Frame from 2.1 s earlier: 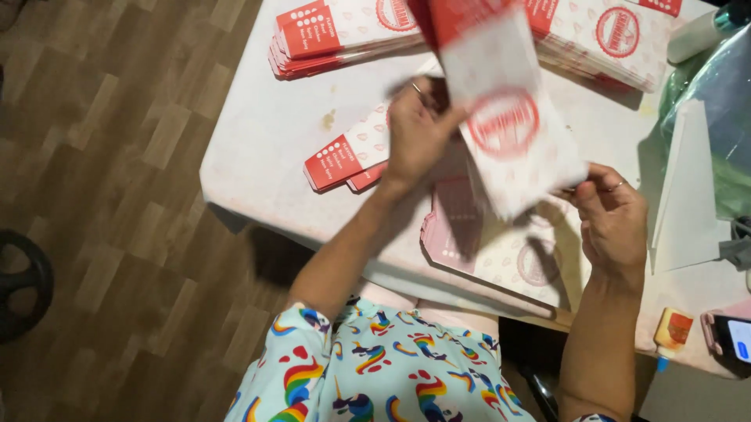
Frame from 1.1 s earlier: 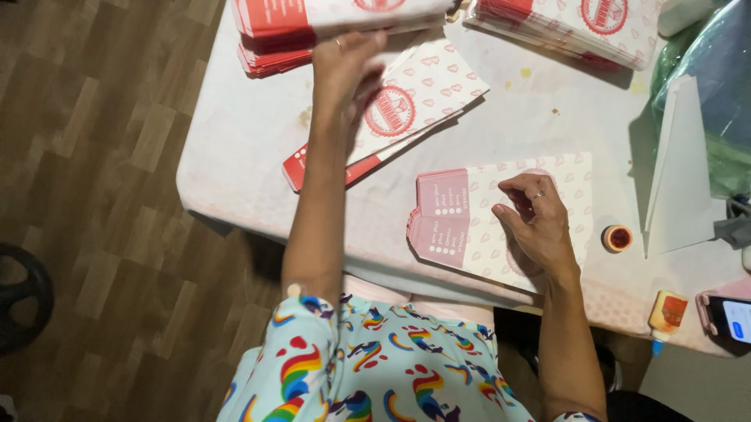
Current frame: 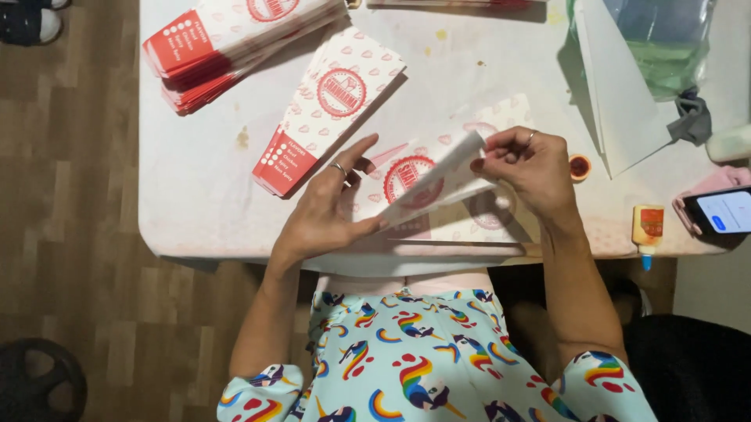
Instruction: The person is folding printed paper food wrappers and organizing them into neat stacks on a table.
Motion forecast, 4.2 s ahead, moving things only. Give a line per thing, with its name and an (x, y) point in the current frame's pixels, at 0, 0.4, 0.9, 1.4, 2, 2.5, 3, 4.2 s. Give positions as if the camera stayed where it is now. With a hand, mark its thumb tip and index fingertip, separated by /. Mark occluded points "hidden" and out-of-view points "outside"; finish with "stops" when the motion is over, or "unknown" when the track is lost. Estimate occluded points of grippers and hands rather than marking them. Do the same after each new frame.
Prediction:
bunch of nested paper wrappers: (417, 184) (435, 186) (417, 195) (251, 194) (412, 211) (322, 193) (404, 157) (467, 172)
red and white paper wrapper: hidden hidden (473, 175) (466, 160) (459, 153) hidden hidden hidden
left hand: (383, 223)/(373, 134) (393, 232)/(386, 154) (370, 233)/(372, 176) (233, 270)/(184, 214) (360, 250)/(360, 187) (289, 244)/(270, 182) (353, 212)/(355, 142) (421, 209)/(441, 142)
right hand: (473, 166)/(486, 146) (500, 174)/(503, 154) (516, 168)/(520, 158) (547, 160)/(549, 157) (496, 182)/(500, 172) (560, 159)/(561, 152) (568, 141)/(554, 147) (478, 221)/(469, 141)

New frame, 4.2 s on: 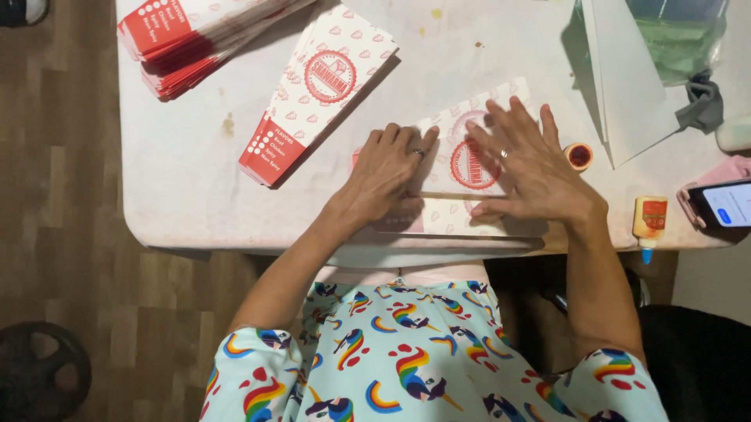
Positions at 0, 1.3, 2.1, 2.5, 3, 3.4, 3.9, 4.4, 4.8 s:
bunch of nested paper wrappers: (319, 93) (310, 91) (443, 182) (438, 185) (395, 187) (248, 182) (416, 205) (318, 195) (339, 204)
red and white paper wrapper: hidden hidden hidden hidden (493, 163) (465, 158) (461, 145) hidden hidden
red and white paper wrapper: hidden hidden hidden hidden hidden hidden hidden (489, 158) (456, 148)
left hand: (414, 200)/(434, 129) (319, 130)/(268, 84) (376, 226)/(388, 148) (372, 226)/(379, 151) (345, 232)/(339, 155) (224, 255)/(180, 185) (360, 253)/(356, 175) (276, 252)/(250, 178) (297, 259)/(277, 185)
right hand: (471, 213)/(464, 128) (500, 174)/(508, 117) (513, 159)/(522, 132) (519, 156)/(523, 132) (523, 144)/(534, 145) (553, 157)/(549, 160) (486, 182)/(491, 172) (549, 147)/(553, 147) (556, 142)/(551, 134)

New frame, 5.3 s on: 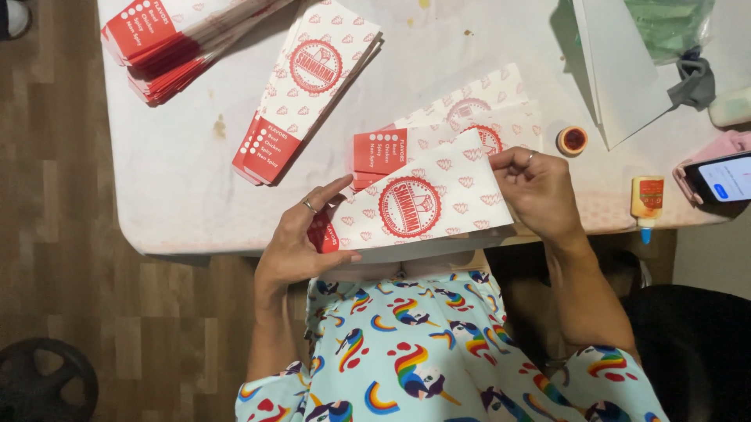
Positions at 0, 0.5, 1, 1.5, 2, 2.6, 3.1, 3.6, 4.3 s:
bunch of nested paper wrappers: (411, 207) (395, 210) (279, 209) (405, 209) (358, 217) (378, 220) (386, 220) (286, 213) (401, 224)
red and white paper wrapper: hidden hidden hidden hidden (464, 184) (447, 147) (447, 147) hidden hidden
red and white paper wrapper: hidden hidden hidden hidden hidden hidden (492, 186) (449, 154) (449, 154)
left hand: (361, 259)/(350, 177) (350, 262)/(337, 182) (255, 279)/(210, 210) (360, 261)/(347, 181) (313, 269)/(294, 193) (333, 271)/(319, 198) (339, 269)/(325, 194) (261, 284)/(220, 216) (351, 271)/(341, 196)
right hand: (484, 177)/(483, 164) (490, 168)/(490, 165) (572, 134)/(564, 131) (480, 180)/(482, 170) (512, 161)/(523, 149) (471, 189)/(476, 171) (493, 174)/(497, 167) (573, 133)/(562, 120) (485, 192)/(494, 164)

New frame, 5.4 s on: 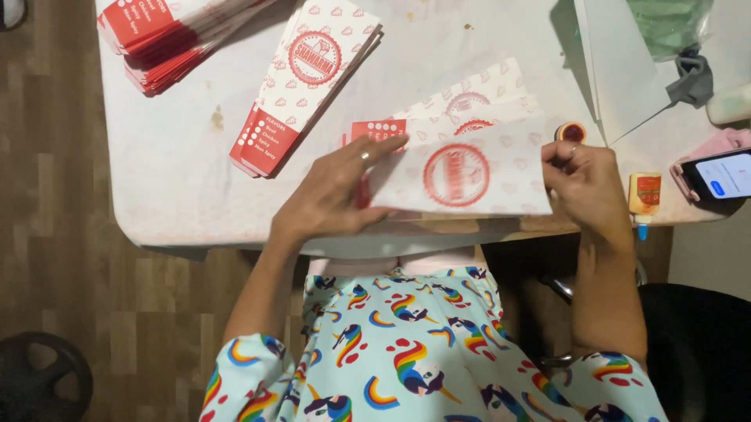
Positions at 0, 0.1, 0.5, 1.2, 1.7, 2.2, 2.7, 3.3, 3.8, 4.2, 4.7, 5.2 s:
bunch of nested paper wrappers: (452, 176) (457, 165) (463, 156) (454, 158) (454, 158) (454, 158) (454, 158) hidden hidden hidden hidden hidden
bunch of nested paper wrappers: (303, 80) (303, 80) (303, 80) (303, 80) (303, 80) (299, 82) (411, 149) (421, 186) (363, 205) (248, 206) (404, 209) (295, 208)
red and white paper wrapper: hidden hidden hidden hidden hidden hidden hidden hidden (472, 164) (461, 150) (457, 137) hidden
left hand: (397, 211)/(404, 141) (412, 200)/(417, 133) (406, 176)/(431, 114) (444, 183)/(437, 133) (405, 152)/(393, 106) (310, 127)/(263, 73) (359, 196)/(355, 123) (369, 235)/(369, 161) (318, 246)/(306, 183) (226, 269)/(184, 211) (360, 250)/(350, 184) (266, 267)/(235, 198)
right hand: (534, 166)/(531, 170) (540, 161)/(536, 166) (480, 217)/(476, 118) (442, 186)/(436, 134) (479, 178)/(481, 129) (488, 178)/(494, 119) (516, 115)/(513, 87) (505, 159)/(505, 143) (534, 138)/(541, 129) (557, 140)/(547, 145) (483, 182)/(487, 176) (548, 149)/(556, 141)

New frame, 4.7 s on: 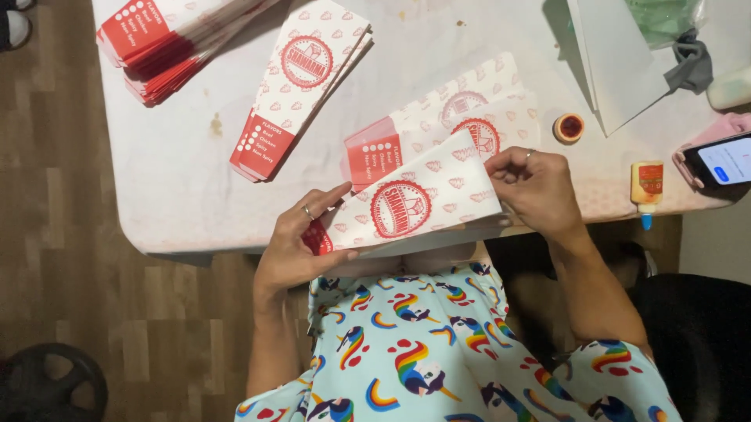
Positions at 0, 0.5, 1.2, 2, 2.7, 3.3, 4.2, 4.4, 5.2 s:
bunch of nested paper wrappers: (401, 207) (294, 210) (399, 214) (295, 214) (400, 211) (380, 217) (392, 224) (393, 223) (298, 214)
red and white paper wrapper: hidden (471, 145) (455, 140) hidden hidden hidden hidden hidden hidden
red and white paper wrapper: hidden hidden hidden hidden hidden (486, 179) (442, 141) (442, 141) hidden
left hand: (359, 249)/(346, 185) (268, 269)/(236, 202) (359, 261)/(345, 187) (272, 274)/(235, 212) (363, 256)/(348, 185) (341, 265)/(322, 192) (351, 269)/(338, 197) (353, 267)/(339, 195) (274, 268)/(239, 207)
right hand: (480, 178)/(484, 172) (545, 142)/(552, 133) (471, 184)/(475, 175) (580, 123)/(584, 106) (469, 186)/(474, 173) (494, 167)/(490, 158) (462, 190)/(465, 181) (466, 191)/(467, 161) (533, 140)/(538, 127)

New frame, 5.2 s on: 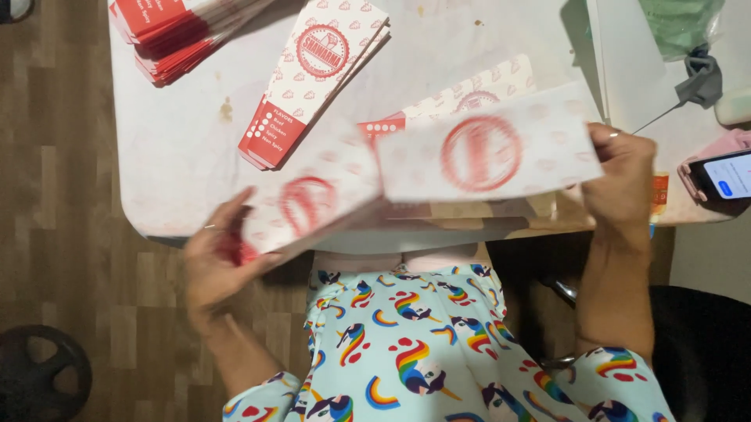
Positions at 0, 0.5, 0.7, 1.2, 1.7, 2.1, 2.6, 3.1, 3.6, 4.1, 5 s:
bunch of nested paper wrappers: (307, 203) (367, 201) (403, 212) (297, 205) (370, 208) (414, 211) (266, 197) (401, 191) (486, 164) (469, 156) (457, 158)
left hand: (280, 256)/(247, 192) (329, 250)/(311, 184) (362, 250)/(351, 178) (266, 255)/(234, 196) (332, 255)/(317, 185) (371, 251)/(364, 180) (237, 262)/(190, 201) (350, 229)/(346, 164) (444, 214)/(446, 128) (416, 186)/(450, 108) (457, 177)/(447, 126)
right hand: (548, 142)/(553, 129) (552, 144)/(555, 144) (485, 188)/(490, 173) (560, 156)/(573, 142) (580, 130)/(585, 127) (493, 181)/(494, 170) (576, 139)/(586, 136) (525, 168)/(526, 153) (590, 140)/(576, 128) (506, 191)/(487, 117) (456, 173)/(453, 124)

